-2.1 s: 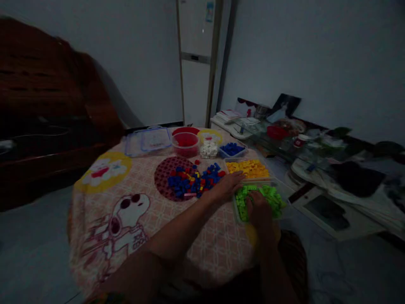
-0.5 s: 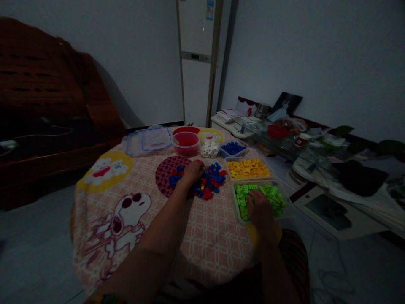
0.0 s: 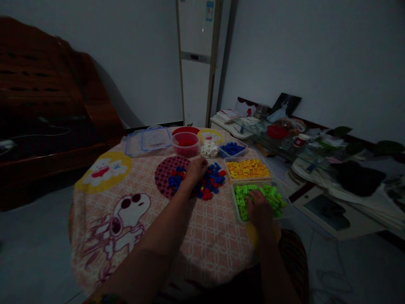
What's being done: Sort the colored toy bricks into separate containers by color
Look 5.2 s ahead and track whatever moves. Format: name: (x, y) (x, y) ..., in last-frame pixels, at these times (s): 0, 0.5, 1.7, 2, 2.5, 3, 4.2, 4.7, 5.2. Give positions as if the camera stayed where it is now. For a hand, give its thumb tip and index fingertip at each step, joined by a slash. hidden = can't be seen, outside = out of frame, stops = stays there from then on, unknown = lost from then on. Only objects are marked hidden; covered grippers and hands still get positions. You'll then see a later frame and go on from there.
yellow toy brick: (206, 164) (232, 167) hidden hidden hidden hidden hidden hidden hidden
yellow toy brick: hidden hidden (213, 166) (228, 171) hidden hidden hidden hidden hidden
yellow toy brick: hidden hidden hidden hidden hidden hidden (199, 164) (229, 169) hidden
left hand: (206, 166)/(207, 165) (230, 174)/(236, 167) (209, 169)/(214, 165) (224, 176)/(228, 171) (218, 169)/(222, 164) (181, 171)/(183, 170) (197, 164)/(196, 164) (228, 175)/(232, 170) (198, 166)/(201, 167)

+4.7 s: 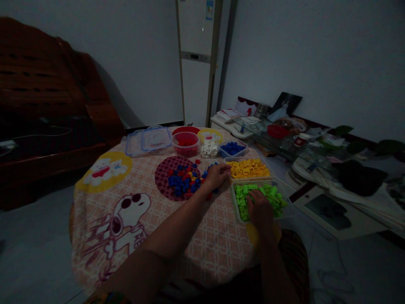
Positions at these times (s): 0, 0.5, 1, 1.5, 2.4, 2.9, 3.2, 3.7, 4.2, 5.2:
left hand: (229, 174)/(232, 170) (198, 166)/(201, 166) (189, 176)/(196, 173) (199, 166)/(200, 167) (194, 168)/(196, 170) (183, 177)/(185, 178) (185, 177)/(185, 177) (204, 168)/(207, 167) (221, 171)/(224, 170) (190, 177)/(193, 178)

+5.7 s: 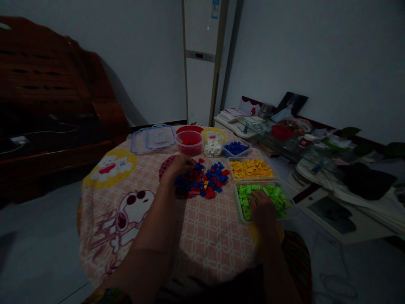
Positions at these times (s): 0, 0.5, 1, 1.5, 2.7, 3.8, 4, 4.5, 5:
yellow toy brick: hidden hidden (196, 165) (234, 169) hidden hidden hidden hidden hidden
left hand: (190, 169)/(194, 169) (189, 176)/(195, 175) (194, 167)/(195, 166) (231, 175)/(236, 169) (191, 174)/(193, 175) (229, 172)/(234, 167) (213, 163)/(215, 161) (200, 168)/(203, 167) (201, 171)/(205, 169)

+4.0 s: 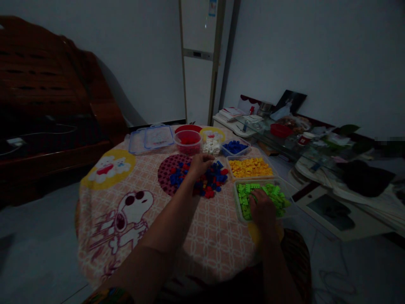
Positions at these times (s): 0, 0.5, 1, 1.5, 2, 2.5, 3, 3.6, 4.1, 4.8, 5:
yellow toy brick: hidden hidden hidden (207, 166) (230, 168) hidden hidden hidden hidden hidden hidden
yellow toy brick: hidden hidden hidden hidden hidden hidden hidden (205, 178) (215, 166) hidden hidden
left hand: (212, 162)/(214, 160) (199, 168)/(202, 167) (200, 170)/(204, 169) (204, 168)/(208, 168) (226, 170)/(231, 166) (210, 165)/(213, 165) (200, 169)/(204, 169) (201, 180)/(204, 179) (213, 169)/(214, 169) (213, 169)/(216, 167) (204, 176)/(206, 174)

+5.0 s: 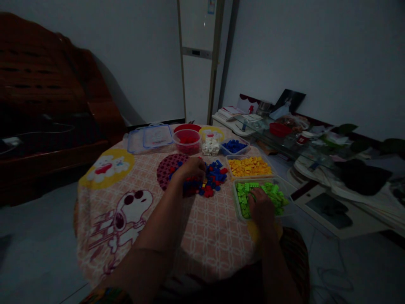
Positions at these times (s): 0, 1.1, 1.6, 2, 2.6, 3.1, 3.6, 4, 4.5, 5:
yellow toy brick: (204, 185) (233, 168) hidden hidden hidden hidden hidden hidden hidden hidden
left hand: (203, 175)/(205, 173) (231, 172)/(234, 169) (211, 169)/(213, 168) (202, 187)/(205, 183) (199, 178)/(202, 177) (199, 179)/(202, 177) (230, 171)/(236, 162) (239, 175)/(238, 178) (247, 173)/(250, 173) (263, 177)/(265, 172)

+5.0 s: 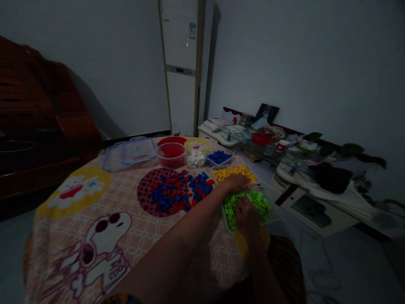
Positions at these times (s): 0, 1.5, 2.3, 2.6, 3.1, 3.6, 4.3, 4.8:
left hand: (248, 186)/(250, 181) (247, 183)/(246, 176) (192, 170)/(195, 163) (178, 168)/(181, 164) (176, 162)/(178, 157) (165, 160)/(167, 155) (220, 183)/(222, 184) (229, 183)/(228, 181)
right hand: (238, 204)/(234, 203) (237, 205)/(232, 203) (237, 204)/(234, 204) (235, 207)/(233, 208) (224, 218)/(226, 207) (228, 213)/(227, 202) stops

